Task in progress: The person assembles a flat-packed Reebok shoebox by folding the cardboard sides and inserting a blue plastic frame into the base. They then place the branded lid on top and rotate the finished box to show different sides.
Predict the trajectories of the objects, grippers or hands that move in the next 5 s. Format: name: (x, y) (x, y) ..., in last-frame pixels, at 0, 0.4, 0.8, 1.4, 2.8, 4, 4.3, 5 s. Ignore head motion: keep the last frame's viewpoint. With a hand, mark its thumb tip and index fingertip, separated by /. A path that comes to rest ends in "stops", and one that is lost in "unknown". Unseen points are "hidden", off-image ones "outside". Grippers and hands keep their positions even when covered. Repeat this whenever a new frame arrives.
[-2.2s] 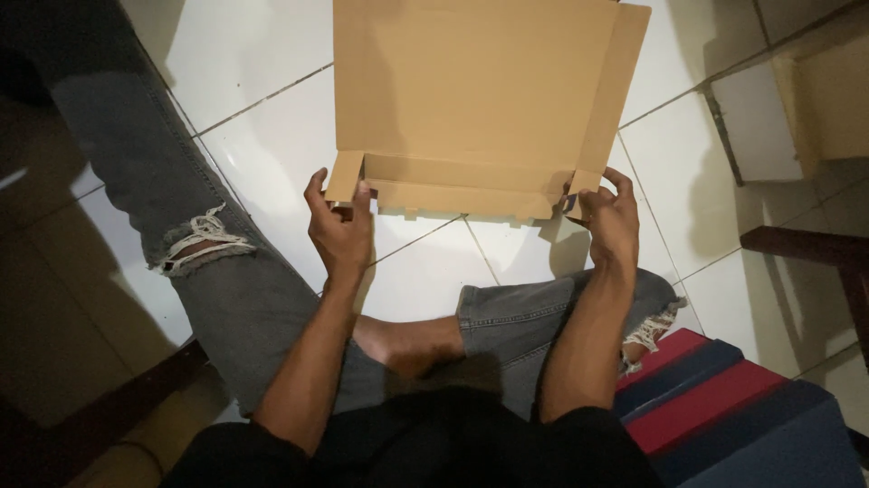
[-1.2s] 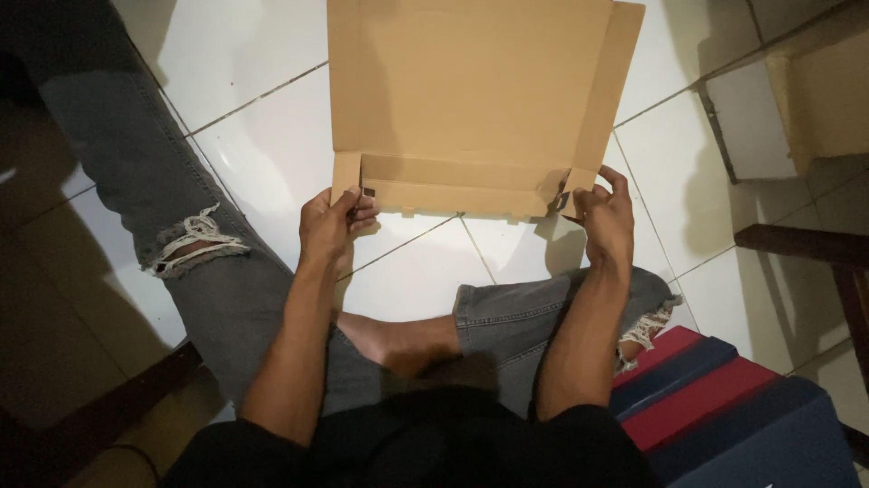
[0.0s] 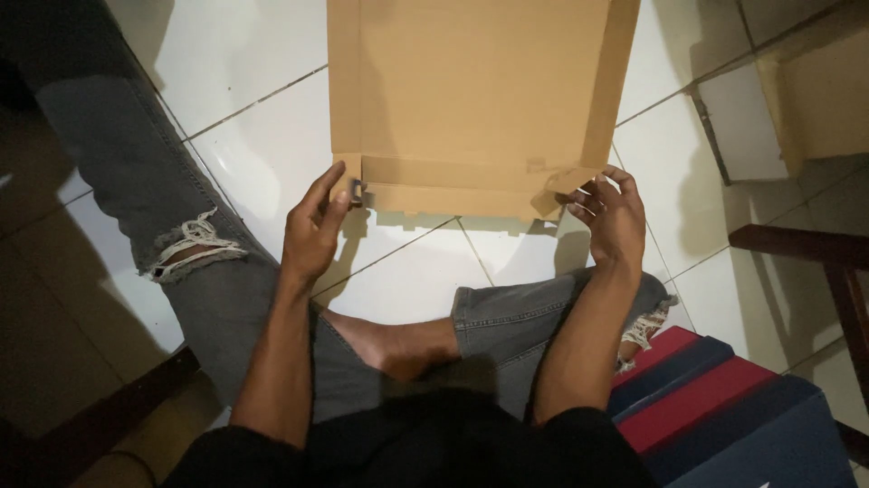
cardboard shoebox with blue hinged lid: (475, 84) (472, 86) (469, 86) (473, 82) (450, 103) (453, 90) (449, 88) (441, 91)
left hand: (345, 191)/(338, 163) (342, 192)/(348, 165) (328, 191)/(337, 157) (388, 190)/(351, 149) (385, 204)/(341, 153) (352, 236)/(376, 198) (369, 215)/(370, 193) (357, 199)/(346, 208)
right hand: (602, 181)/(601, 169) (586, 177)/(594, 169) (584, 176)/(588, 173) (587, 168)/(576, 168) (566, 207)/(568, 185) (594, 196)/(574, 182) (568, 199)/(565, 183) (544, 195)/(549, 194)

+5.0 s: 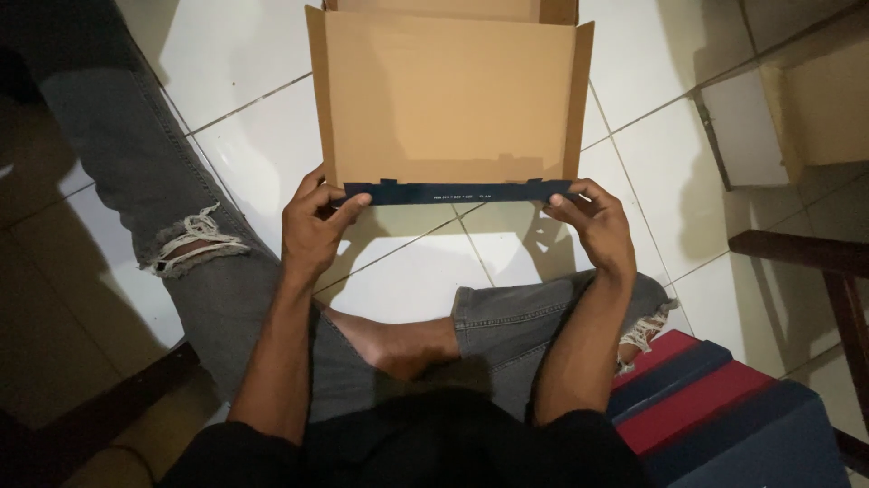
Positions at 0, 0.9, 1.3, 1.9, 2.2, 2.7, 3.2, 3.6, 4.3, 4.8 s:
left hand: (364, 197)/(353, 207) (354, 187)/(337, 194) (353, 188)/(334, 193) (357, 185)/(332, 168) (356, 186)/(340, 179) (356, 184)/(346, 179) (368, 209)/(349, 183) (370, 212)/(354, 197) (384, 213)/(370, 202) (379, 211)/(374, 194)
right hand: (549, 197)/(554, 196) (553, 210)/(552, 198) (543, 203)/(542, 197) (537, 201)/(543, 174) (536, 201)/(532, 191) (526, 213)/(528, 191) (528, 214)/(527, 195) (531, 220)/(527, 202) (470, 215)/(459, 197) (483, 228)/(460, 210)

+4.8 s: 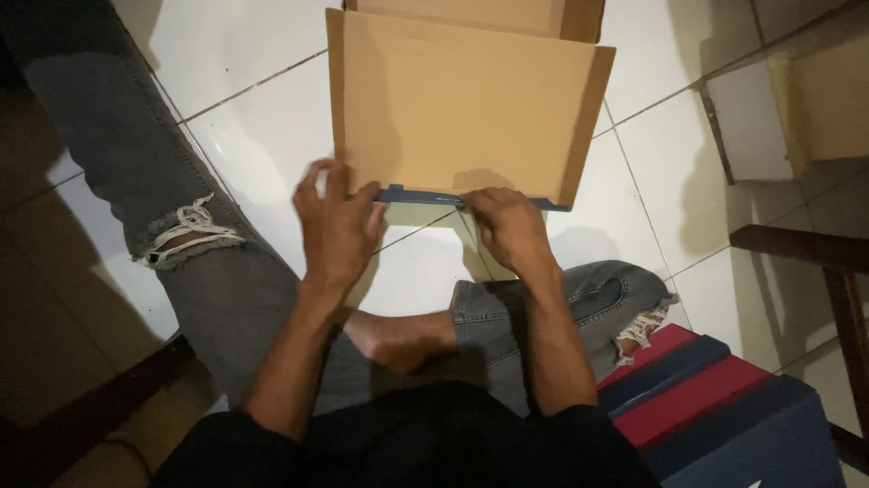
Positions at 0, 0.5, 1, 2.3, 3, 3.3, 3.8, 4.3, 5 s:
cardboard shoebox with blue hinged lid: (466, 96) (470, 105) (463, 106) (483, 193) (487, 193) (489, 192) (491, 192) stops
left hand: (382, 206)/(377, 189) (402, 227)/(412, 209) (372, 208)/(380, 223) (336, 199)/(335, 211) (339, 197)/(341, 211) (342, 197)/(344, 212) stops
right hand: (486, 223)/(464, 205) (457, 219)/(450, 208) (413, 226)/(406, 214) (359, 214)/(354, 198) (363, 221)/(360, 196) (364, 215)/(348, 186) (367, 208)/(351, 187) (369, 195)/(356, 172) (390, 206)/(377, 188)

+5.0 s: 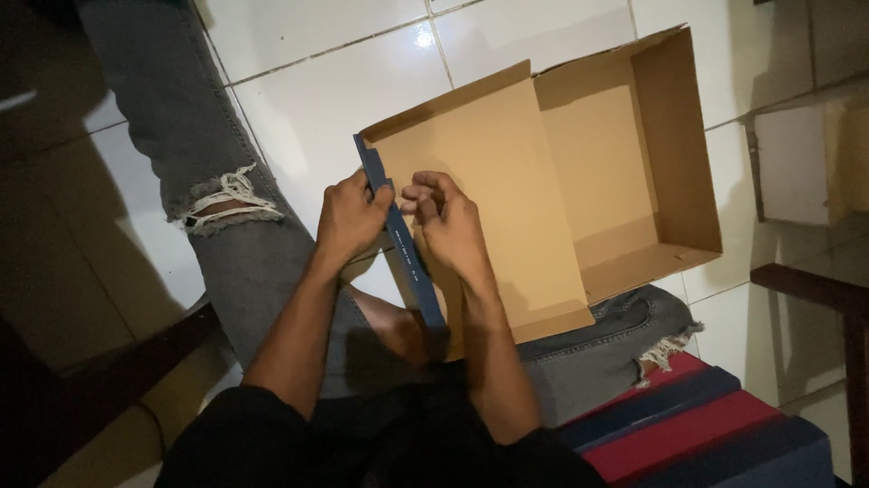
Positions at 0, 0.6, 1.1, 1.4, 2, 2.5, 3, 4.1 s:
cardboard shoebox with blue hinged lid: (534, 192) (536, 191) (538, 191) (541, 190) (539, 188) (532, 185) (529, 187) (547, 159)
left hand: (381, 187)/(379, 201) (391, 187)/(384, 199) (386, 181)/(382, 195) (389, 194)/(387, 208) (388, 191)/(387, 204) (382, 181)/(382, 194) (368, 164)/(347, 128) (402, 154)/(392, 153)
right hand: (427, 198)/(415, 178) (407, 202)/(408, 199) (409, 201)/(405, 200) (413, 199)/(410, 195) (410, 199)/(404, 193) (388, 260)/(408, 229) (389, 261)/(394, 242) (395, 283)/(416, 258)

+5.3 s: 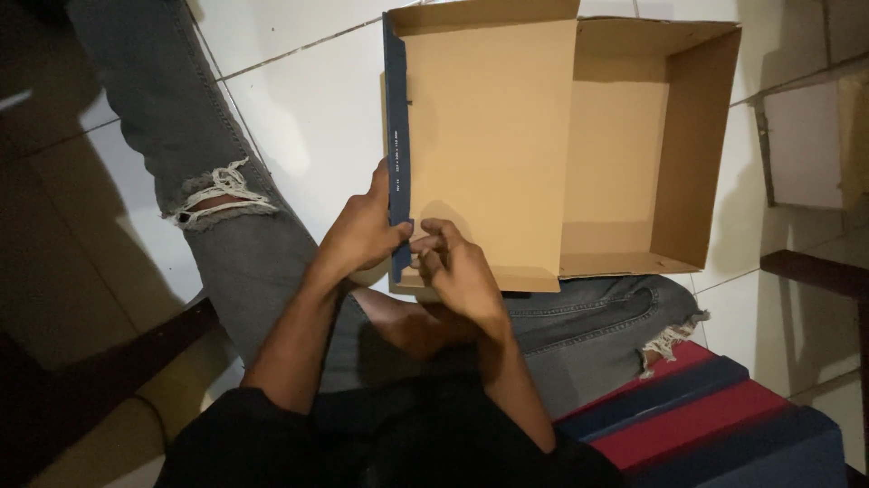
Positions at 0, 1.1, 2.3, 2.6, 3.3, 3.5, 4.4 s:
cardboard shoebox with blue hinged lid: (550, 149) (553, 153) (558, 150) (559, 148) (565, 147) (556, 150) (527, 172)
left hand: (408, 227)/(390, 164) (404, 221)/(394, 160) (412, 218)/(403, 194) (414, 212)/(407, 197) (411, 190)/(405, 169) (402, 169)/(402, 152) (387, 163)/(374, 140)
right hand: (426, 254)/(422, 226) (418, 243)/(410, 236) (425, 235)/(424, 228) (426, 233)/(423, 229) (393, 225)/(415, 187) (395, 237)/(410, 199) (386, 228)/(386, 209)

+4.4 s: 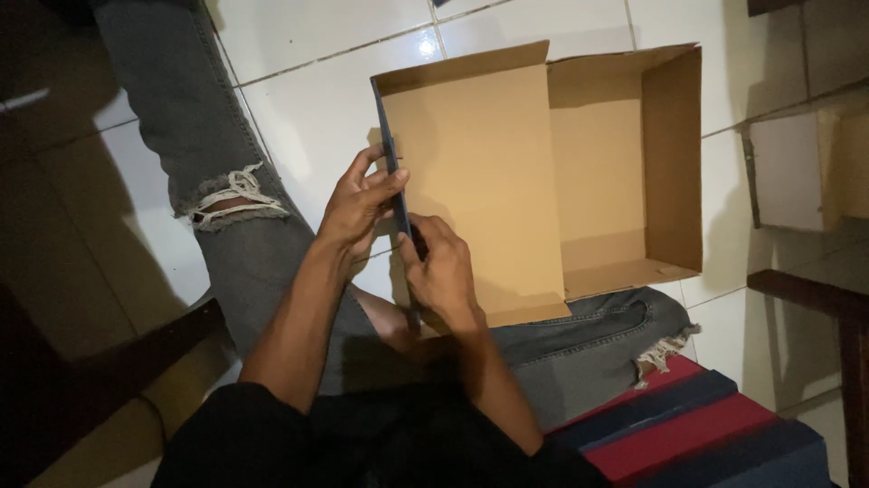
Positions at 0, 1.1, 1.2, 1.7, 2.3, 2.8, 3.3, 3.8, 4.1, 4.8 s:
cardboard shoebox with blue hinged lid: (540, 186) (559, 145) (574, 126) (574, 117) (529, 96) (505, 88) (549, 94) (529, 90) (533, 91) (512, 86)
left hand: (408, 172)/(394, 150) (392, 174)/(412, 175) (416, 203)/(432, 177) (423, 201)/(435, 176) (307, 131)/(320, 116) (382, 82)/(345, 39) (426, 131)/(402, 54) (408, 118)/(391, 44) (411, 113)/(389, 43) (394, 60)/(399, 49)
right hand: (403, 234)/(404, 216) (411, 168)/(421, 153) (420, 125)/(436, 107) (422, 122)/(433, 102) (666, 187)/(673, 185) (564, 205)/(567, 220) (603, 189)/(594, 191) (634, 154)/(663, 140) (633, 160)/(650, 141) (622, 192)/(638, 162)

